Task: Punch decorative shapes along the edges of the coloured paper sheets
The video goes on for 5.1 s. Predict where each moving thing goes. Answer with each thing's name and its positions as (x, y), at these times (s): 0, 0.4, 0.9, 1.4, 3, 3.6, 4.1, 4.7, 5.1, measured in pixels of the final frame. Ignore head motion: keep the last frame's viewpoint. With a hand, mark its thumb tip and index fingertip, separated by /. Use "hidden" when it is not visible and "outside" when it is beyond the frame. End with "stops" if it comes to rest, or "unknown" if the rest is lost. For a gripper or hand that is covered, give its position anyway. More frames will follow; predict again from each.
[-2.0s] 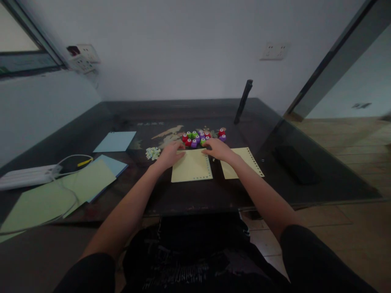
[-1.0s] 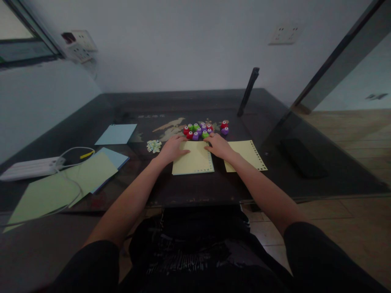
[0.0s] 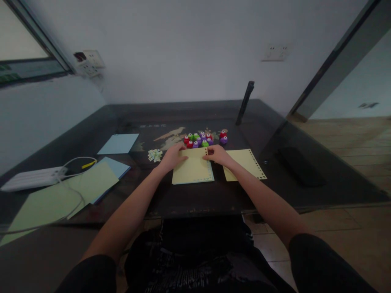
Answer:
yellow paper sheet with punched edges: (193, 165) (193, 161) (197, 143) (198, 140) (181, 130) (194, 122) (199, 128) (203, 129) (204, 130)
red craft punch: (210, 138) (210, 138) hidden hidden hidden (219, 143) (216, 147) stops
left hand: (186, 157)/(186, 151) (183, 151)/(182, 150) (186, 149)/(188, 147) (194, 157)/(195, 161) (191, 148)/(192, 146) (206, 143)/(208, 144) (206, 149)/(208, 152) (209, 153)/(210, 155) (209, 154)/(210, 154)
right hand: (203, 157)/(207, 157) (202, 158)/(207, 157) (208, 143)/(209, 143) (211, 138)/(212, 139) unknown

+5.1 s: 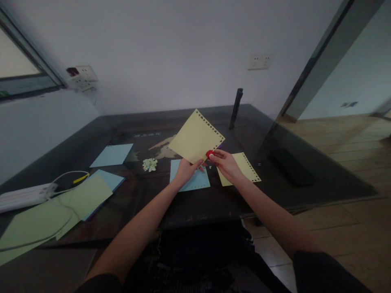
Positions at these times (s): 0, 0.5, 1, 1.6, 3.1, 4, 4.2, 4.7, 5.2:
left hand: (203, 160)/(205, 161) (203, 161)/(205, 163) (203, 161)/(205, 165) stops

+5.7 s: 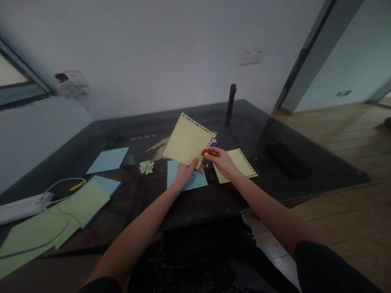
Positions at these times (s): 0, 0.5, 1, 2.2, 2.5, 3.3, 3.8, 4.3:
yellow paper sheet with punched edges: (189, 141) (184, 139) (183, 139) (187, 136) (178, 135) (195, 139) (198, 139) (198, 144)
red craft punch: (206, 152) (206, 154) (207, 160) (212, 151) (220, 143) (225, 141) hidden hidden
left hand: (199, 158)/(202, 163) (196, 155)/(200, 158) (195, 155)/(199, 161) (191, 153)/(194, 162) (185, 150)/(189, 161) (193, 154)/(191, 165) (193, 154)/(190, 165) (184, 149)/(184, 153)
right hand: (204, 156)/(205, 151) (207, 154)/(206, 150) (206, 159)/(206, 158) (209, 155)/(209, 148) (218, 142)/(219, 142) (224, 143)/(224, 140) (214, 139)/(215, 142) (212, 146)/(215, 147)

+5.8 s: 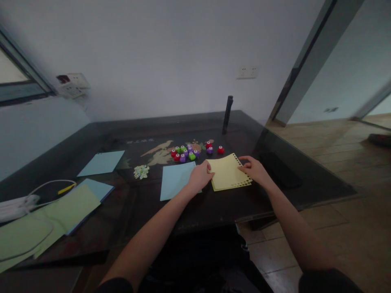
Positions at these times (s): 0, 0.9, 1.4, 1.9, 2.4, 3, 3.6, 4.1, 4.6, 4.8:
left hand: (212, 174)/(210, 171) (211, 176)/(211, 173) (211, 176)/(212, 176) (214, 177)/(212, 176) (214, 177)/(212, 176) (213, 177)/(214, 176) (216, 179)/(217, 179) (216, 179)/(216, 180) (172, 164)/(174, 164) (166, 165)/(168, 164)
right hand: (239, 168)/(239, 161) (239, 171)/(237, 167) (239, 171)/(237, 169) (239, 171)/(236, 169) (239, 170)/(238, 169) (239, 169)/(237, 165) (238, 169)/(237, 166) (237, 169)/(235, 167) (237, 169)/(235, 167) (234, 162)/(232, 160)

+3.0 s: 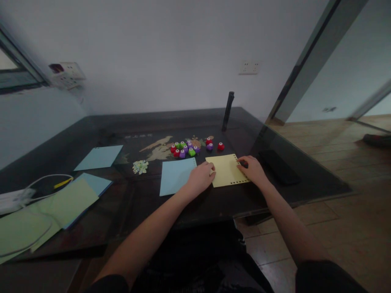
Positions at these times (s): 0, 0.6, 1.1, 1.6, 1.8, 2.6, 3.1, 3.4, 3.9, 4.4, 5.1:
blue paper sheet with punched edges: (177, 176) (177, 176) (177, 176) (177, 176) (177, 176) (179, 176) (180, 176) (177, 168) (182, 149) (182, 146) (183, 146)
left hand: (213, 173)/(214, 172) (216, 175)/(216, 175) (216, 175)/(216, 176) (172, 159)/(174, 159) (166, 160)/(168, 159) (173, 171)/(172, 162) (169, 165)/(169, 162) (166, 155)/(164, 154) (173, 157)/(173, 160) stops
right hand: (239, 165)/(237, 162) (238, 166)/(236, 163) (237, 166)/(235, 163) (237, 166)/(235, 164) (234, 159)/(232, 157) (191, 165)/(189, 159) (193, 163)/(195, 161) (191, 161)/(191, 161) (193, 153)/(193, 152) (192, 157)/(193, 156) (193, 158)/(193, 156)

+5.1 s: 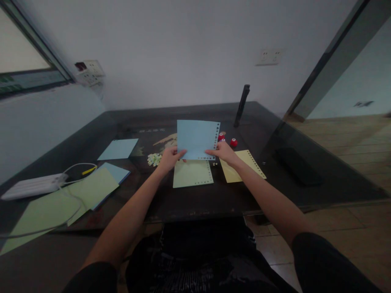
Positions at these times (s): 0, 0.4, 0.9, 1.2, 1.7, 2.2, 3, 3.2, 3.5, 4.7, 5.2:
blue paper sheet with punched edges: (198, 140) (199, 140) (217, 125) (232, 126) (231, 129) (228, 130) (224, 131) (225, 135) (226, 135) (222, 133) (222, 130)
purple craft punch: (194, 149) (194, 149) (194, 149) (194, 149) (194, 149) (194, 145) (212, 152) stops
left hand: (187, 151)/(186, 154) (187, 152)/(187, 155) (184, 148)/(186, 155) (186, 154)/(187, 157) (196, 151)/(192, 150) (199, 147)/(196, 145) (215, 154)/(212, 150) (216, 155)/(213, 150) stops
right hand: (206, 153)/(206, 151) (205, 153)/(206, 151) (218, 142)/(219, 139) (231, 142)/(232, 141) (230, 145)/(232, 143) (226, 146)/(227, 145) (223, 146)/(224, 144) (222, 146)/(224, 146) (222, 147)/(224, 146) (221, 150)/(223, 151) (222, 147)/(223, 149)

